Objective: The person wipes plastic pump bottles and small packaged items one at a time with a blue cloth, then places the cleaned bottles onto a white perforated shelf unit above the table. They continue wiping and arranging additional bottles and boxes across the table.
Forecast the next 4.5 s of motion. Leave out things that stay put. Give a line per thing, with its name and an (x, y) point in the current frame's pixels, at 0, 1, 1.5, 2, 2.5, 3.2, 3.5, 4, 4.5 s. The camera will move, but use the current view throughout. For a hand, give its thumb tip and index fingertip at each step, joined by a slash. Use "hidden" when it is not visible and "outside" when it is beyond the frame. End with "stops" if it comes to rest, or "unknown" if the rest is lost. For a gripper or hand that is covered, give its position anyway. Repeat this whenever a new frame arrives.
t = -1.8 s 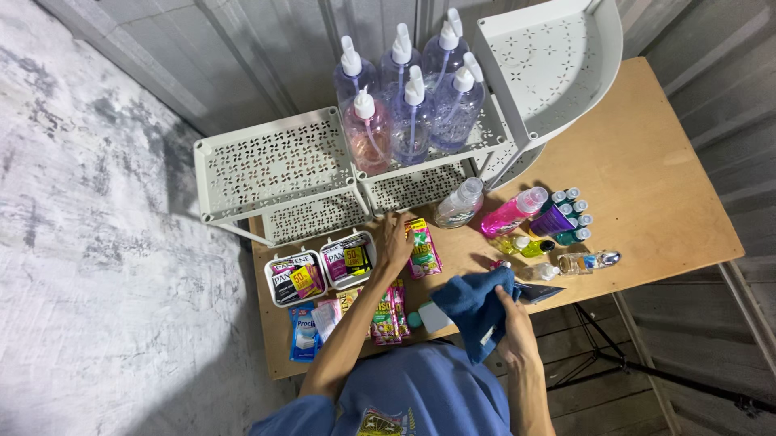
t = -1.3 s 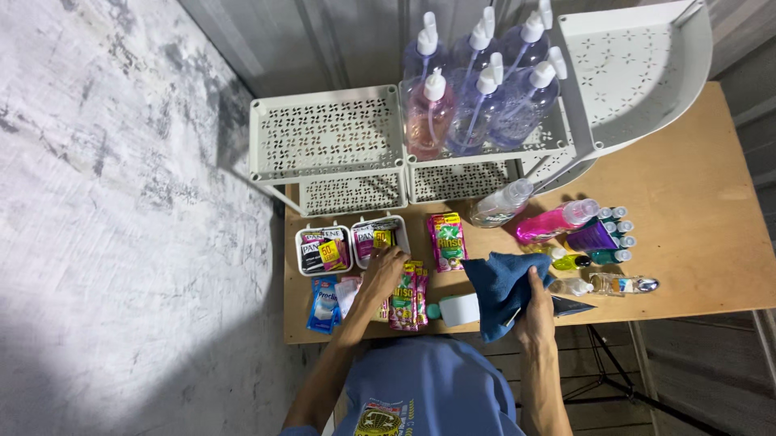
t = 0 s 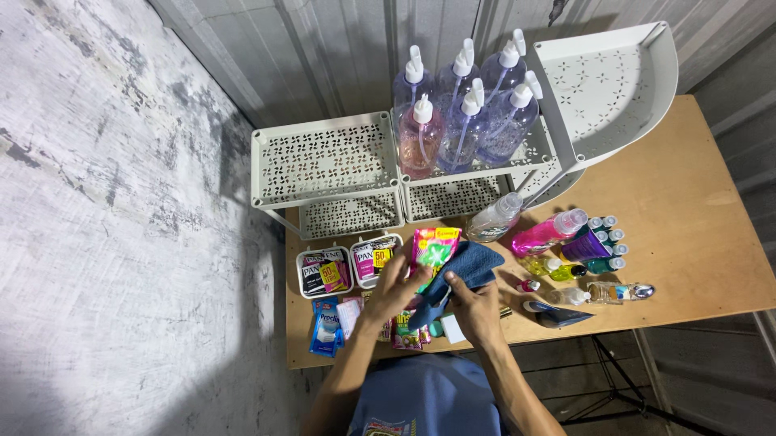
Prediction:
blue cloth: (461, 276) (407, 282) (428, 256) (442, 245) (453, 234) (452, 269) (447, 254) (427, 298) (553, 327)
pink and green Rinso sachet: (433, 254) (417, 237) (421, 241) (424, 265) (425, 285) (433, 262) (420, 263) (401, 264) (450, 259)
left hand: (426, 270)/(429, 252) (373, 263)/(410, 232) (397, 270)/(422, 232) (414, 274)/(432, 251) (410, 279)/(434, 260) (424, 272)/(411, 220) (435, 263)/(427, 230) (405, 262)/(395, 237) (455, 249)/(446, 229)
right hand: (450, 276)/(448, 273) (406, 316)/(402, 279) (419, 288)/(424, 258) (426, 278)/(425, 251) (453, 262)/(452, 234) (450, 280)/(435, 286) (437, 291)/(429, 279) (427, 295)/(426, 305) (594, 312)/(564, 295)

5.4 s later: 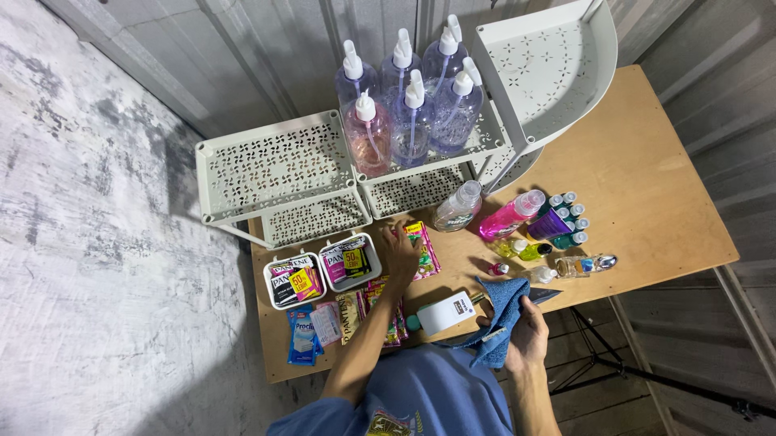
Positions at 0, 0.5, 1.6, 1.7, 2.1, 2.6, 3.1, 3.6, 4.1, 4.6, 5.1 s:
blue cloth: (498, 320) (496, 302) (452, 280) (442, 270) (437, 266) (445, 257) (392, 253) (381, 256) (385, 261) (384, 258) (415, 273)
pink and green Rinso sachet: (420, 249) (398, 250) stops
pink and green Rinso sachet: (389, 312) (389, 312) (384, 284) (387, 283) (389, 268) (398, 252) hidden hidden hidden hidden (379, 263)
left hand: (426, 231)/(403, 210) (383, 298)/(383, 279) (381, 270)/(377, 261) (387, 265)/(383, 256) (374, 278)/(384, 235) (382, 266)/(392, 238) (381, 287)/(399, 253) (361, 297)/(378, 259) (376, 315)/(392, 279) (381, 301)/(387, 264) (374, 270)/(351, 245)
right hand: (527, 299)/(505, 289) (510, 292)/(490, 278) (467, 274)/(459, 267) (444, 275)/(440, 265) (411, 275)/(413, 253) (421, 258)/(421, 250) (397, 281)/(399, 231) (387, 273)/(391, 227) (388, 273)/(397, 222) (390, 284)/(401, 237) (430, 255)/(403, 249)

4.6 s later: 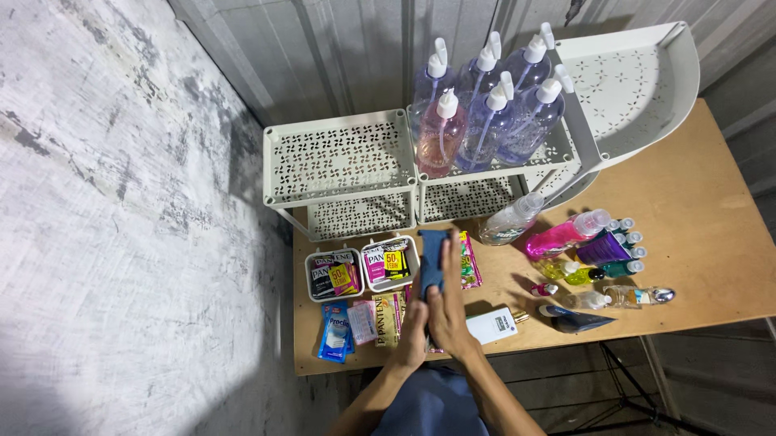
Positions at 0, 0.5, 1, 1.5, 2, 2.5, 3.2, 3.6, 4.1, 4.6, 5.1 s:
blue cloth: (430, 262) (453, 282) (459, 267) (465, 289) (536, 333) (524, 319) (513, 315) (507, 317) (470, 307) (471, 307) (426, 289)
pink and green Rinso sachet: hidden (426, 266) (447, 254) (437, 277) (458, 259) stops
pink and green Rinso sachet: (433, 327) (433, 327) (433, 327) (433, 327) (433, 327) (433, 327) (433, 327) (433, 319) (477, 325) (452, 307) (419, 267)
left hand: (421, 305)/(427, 269) (417, 273)/(396, 246) (447, 280)/(438, 245) (438, 284)/(429, 273) (463, 255)/(437, 230) (468, 254)/(426, 224) (414, 310)/(420, 289) (413, 299)/(416, 278) (456, 300)/(454, 278) (430, 297)/(442, 289) (394, 280)/(429, 271)
right hand: (435, 288)/(450, 243) (472, 266)/(443, 257) (453, 267)/(447, 273) (479, 270)/(469, 288) (546, 329)/(543, 310) (539, 317)/(533, 306) (529, 311)/(519, 298) (525, 317)/(512, 303) (462, 320)/(458, 323) (458, 306)/(452, 307) (425, 346)/(417, 302)

